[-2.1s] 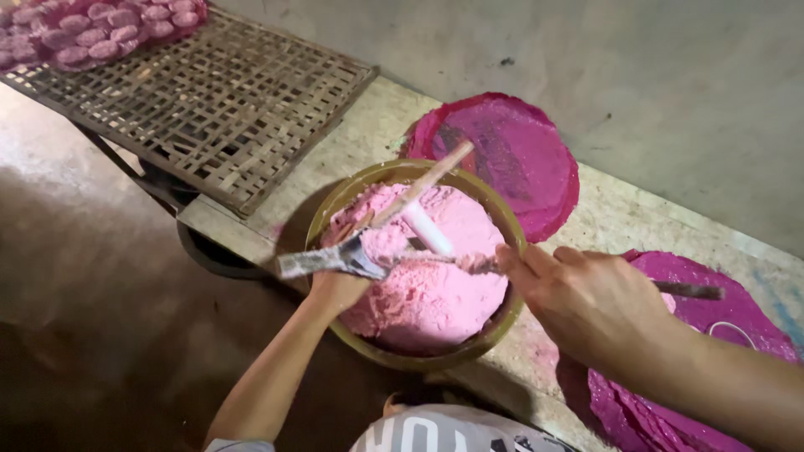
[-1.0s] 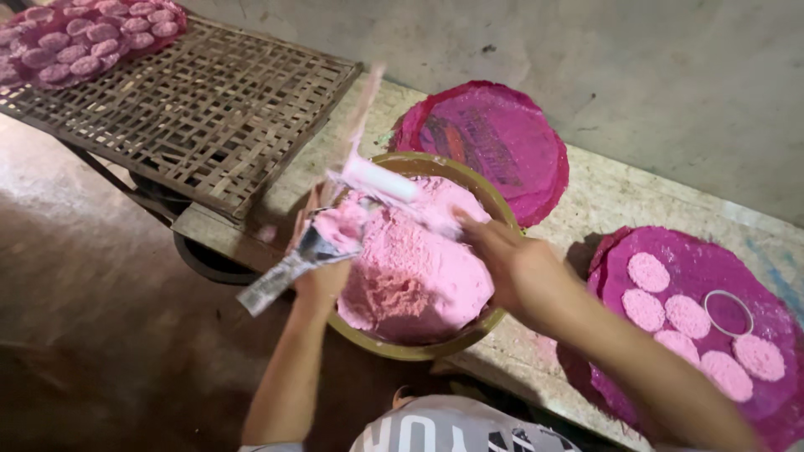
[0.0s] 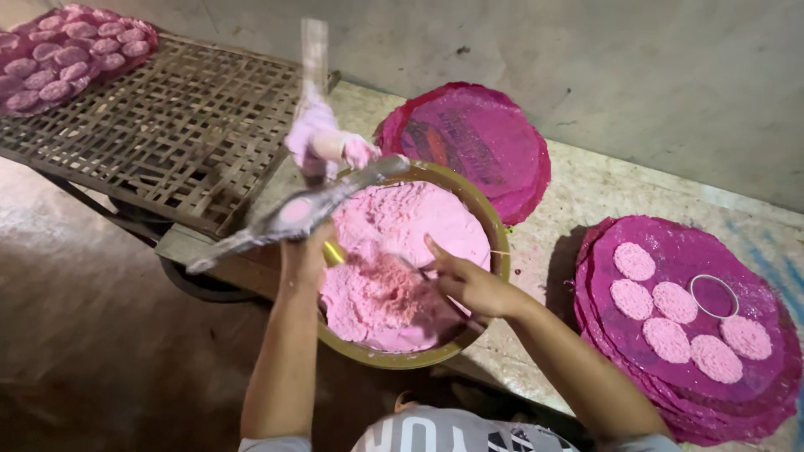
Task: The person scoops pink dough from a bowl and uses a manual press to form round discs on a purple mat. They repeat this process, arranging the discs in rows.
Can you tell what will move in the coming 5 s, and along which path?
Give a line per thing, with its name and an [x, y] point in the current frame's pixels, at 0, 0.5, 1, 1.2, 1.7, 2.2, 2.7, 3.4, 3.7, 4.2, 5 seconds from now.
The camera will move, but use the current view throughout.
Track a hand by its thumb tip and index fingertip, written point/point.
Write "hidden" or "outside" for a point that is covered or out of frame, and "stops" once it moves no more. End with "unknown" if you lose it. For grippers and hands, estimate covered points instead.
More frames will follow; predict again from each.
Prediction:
manual dough press with brass barrel: [308, 188] [514, 337] [744, 447] [765, 432] outside outside outside [803, 393] outside outside outside
metal dough spatula: [430, 284] [432, 304] stops
purple mat with dough discs: [688, 311] [688, 311] [688, 311] [688, 311] [675, 354] [651, 338] [663, 341] [756, 333] [709, 349] [664, 314] [685, 346]
dark round tray stacked with purple mats: [685, 331] [685, 331] [685, 331] [685, 331] [665, 370] [639, 349] [655, 350] [748, 343] [706, 358] [659, 325] [674, 355]
left hand: [332, 231]/[330, 215] [486, 367]/[512, 336] outside outside/[751, 422] [597, 353]/[547, 316] [554, 310]/[541, 290] [584, 306]/[579, 289] [724, 280]/[731, 270] [641, 376]/[587, 330] [618, 382]/[618, 362] [603, 362]/[598, 336]
right hand: [436, 282]/[425, 258] [617, 314]/[619, 249] outside outside outside outside outside outside outside outside outside

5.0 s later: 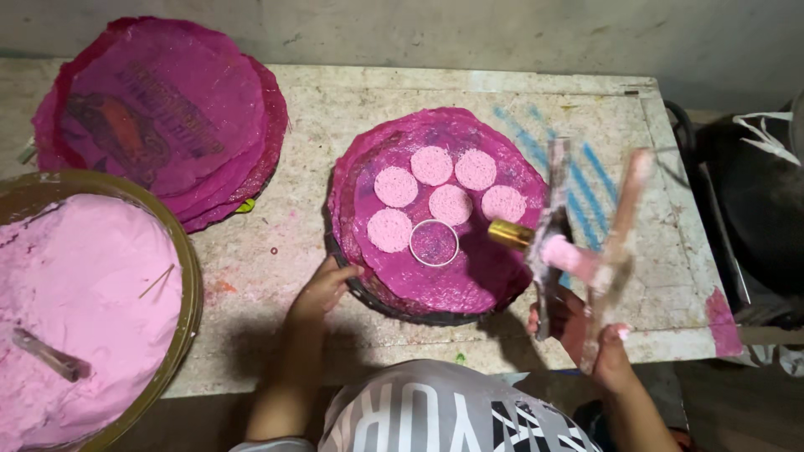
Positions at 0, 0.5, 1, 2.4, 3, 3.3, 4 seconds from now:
manual dough press with brass barrel: [569, 256] [447, 267] [424, 224] [427, 218] [487, 210] [572, 235] [505, 249]
white ring mold: [433, 242] [433, 242] [433, 242] [433, 242] [415, 248] [435, 245] [472, 256]
left hand: [360, 269]/[359, 242] [328, 207]/[391, 159] [323, 177]/[341, 165] [346, 156]/[361, 153] [416, 258]/[405, 194] [430, 272]/[421, 198] [410, 154]/[446, 168]
right hand: [617, 328]/[542, 288] [514, 268]/[483, 309] [471, 221]/[478, 272] [465, 222]/[468, 253] [541, 257]/[499, 267] [626, 290]/[556, 270] [558, 256]/[534, 273]

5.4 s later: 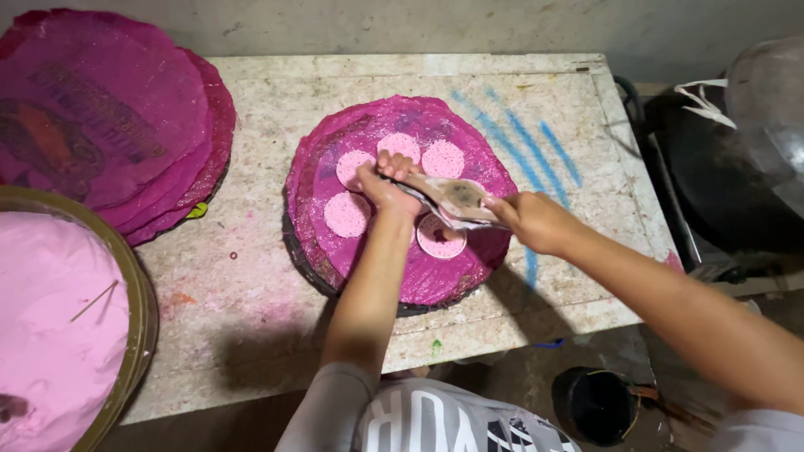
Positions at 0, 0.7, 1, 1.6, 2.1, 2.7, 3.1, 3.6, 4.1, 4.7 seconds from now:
manual dough press with brass barrel: [450, 203] [465, 197] [573, 240] [603, 273] [370, 435] outside outside outside outside outside
metal dough spatula: [10, 407] [10, 407] [10, 407] [10, 407] [10, 407] [10, 407] outside outside outside outside
white ring mold: [441, 236] [441, 236] [449, 228] [422, 275] [391, 277] stops
left hand: [370, 154]/[381, 165] [415, 193]/[416, 171] [440, 258]/[448, 191] [423, 306]/[404, 234] [392, 437]/[406, 407] outside outside outside outside outside
right hand: [485, 204]/[500, 226] [517, 222]/[503, 232] [608, 280]/[558, 282] [624, 320]/[581, 318] [445, 443]/[449, 366] outside/[184, 409] outside [7, 278]/[17, 269] outside outside

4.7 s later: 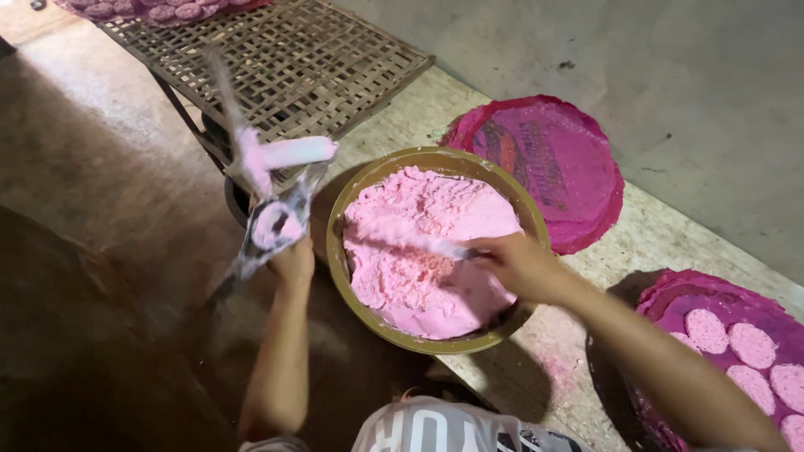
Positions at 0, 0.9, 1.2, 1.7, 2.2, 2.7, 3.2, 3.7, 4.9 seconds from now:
manual dough press with brass barrel: [274, 201] [400, 197] [401, 189] [417, 190] [435, 248] [438, 255] [433, 240] [433, 245] [399, 199]
metal dough spatula: [433, 247] [485, 230] [466, 283] [488, 274] [564, 292] [547, 295] [546, 294] [535, 289] [472, 237]
left hand: [304, 215]/[303, 225] [416, 223]/[406, 192] [417, 214]/[398, 174] [412, 206]/[400, 162] [439, 270]/[436, 232] [433, 271]/[439, 226] [430, 255]/[428, 212] [433, 269]/[430, 216] [380, 196]/[374, 154]
right hand: [476, 264]/[463, 250] [545, 280]/[529, 240] [493, 316]/[477, 282] [515, 305]/[500, 272] [541, 310]/[530, 285] [518, 306]/[511, 290] [518, 306]/[502, 277] [494, 286]/[486, 266] [499, 263]/[481, 237]

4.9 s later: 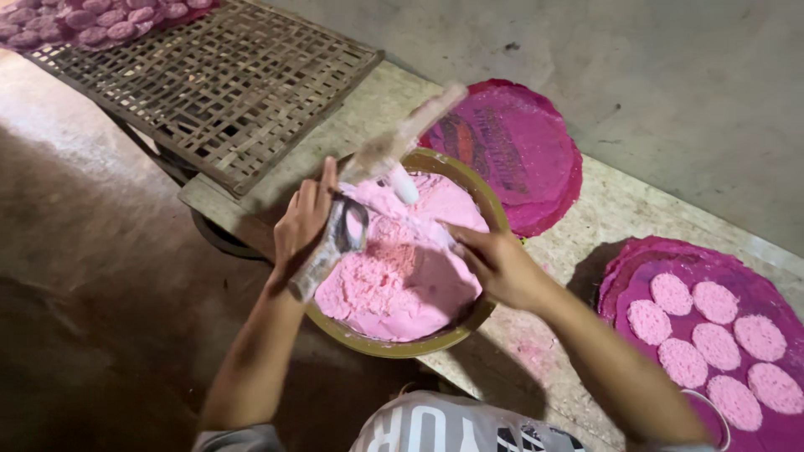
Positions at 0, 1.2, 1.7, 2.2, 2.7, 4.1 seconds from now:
manual dough press with brass barrel: [358, 201] outside outside [479, 447] [499, 427] [694, 419]
metal dough spatula: [430, 231] [377, 268] stops
left hand: [339, 200]/[326, 159] outside outside outside/[526, 414] [547, 419]/[544, 354] [603, 326]/[615, 322]
right hand: [460, 254]/[440, 230] outside outside [502, 252]/[501, 257] [469, 262]/[450, 228] [765, 449]/outside

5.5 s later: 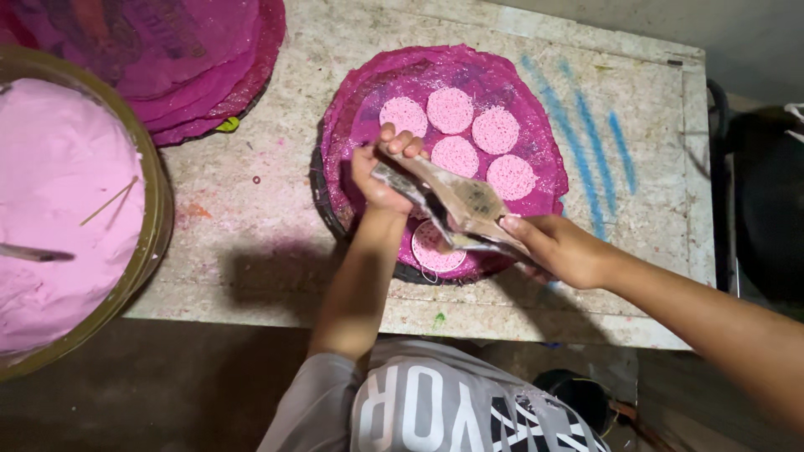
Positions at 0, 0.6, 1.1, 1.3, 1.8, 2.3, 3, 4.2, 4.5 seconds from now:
manual dough press with brass barrel: [460, 211] [569, 249] [615, 283] [626, 288] [628, 288] [623, 289] [275, 69] [181, 29] [181, 29]
white ring mold: [438, 247] [438, 247] [438, 247] [438, 247] [450, 246] [450, 248] [291, 250] [285, 252] [284, 253]
purple mat with dough discs: [446, 159] [446, 159] [446, 159] [446, 159] [446, 159] [446, 159] [446, 159] [457, 154] [467, 162]
left hand: [367, 142]/[384, 140] [414, 274]/[424, 261] [432, 269]/[428, 263] [430, 245]/[438, 241] [414, 259]/[443, 232] [441, 276]/[463, 205] [311, 274]/[273, 212] [355, 131]/[347, 119] [360, 111]/[354, 110]
right hand: [511, 220]/[506, 255] [618, 309]/[549, 265] [643, 352]/[574, 292] [649, 356]/[578, 296] [647, 357]/[578, 301] [645, 357]/[576, 305] [307, 138]/[320, 119] [553, 136]/[562, 133] [558, 119]/[560, 115]

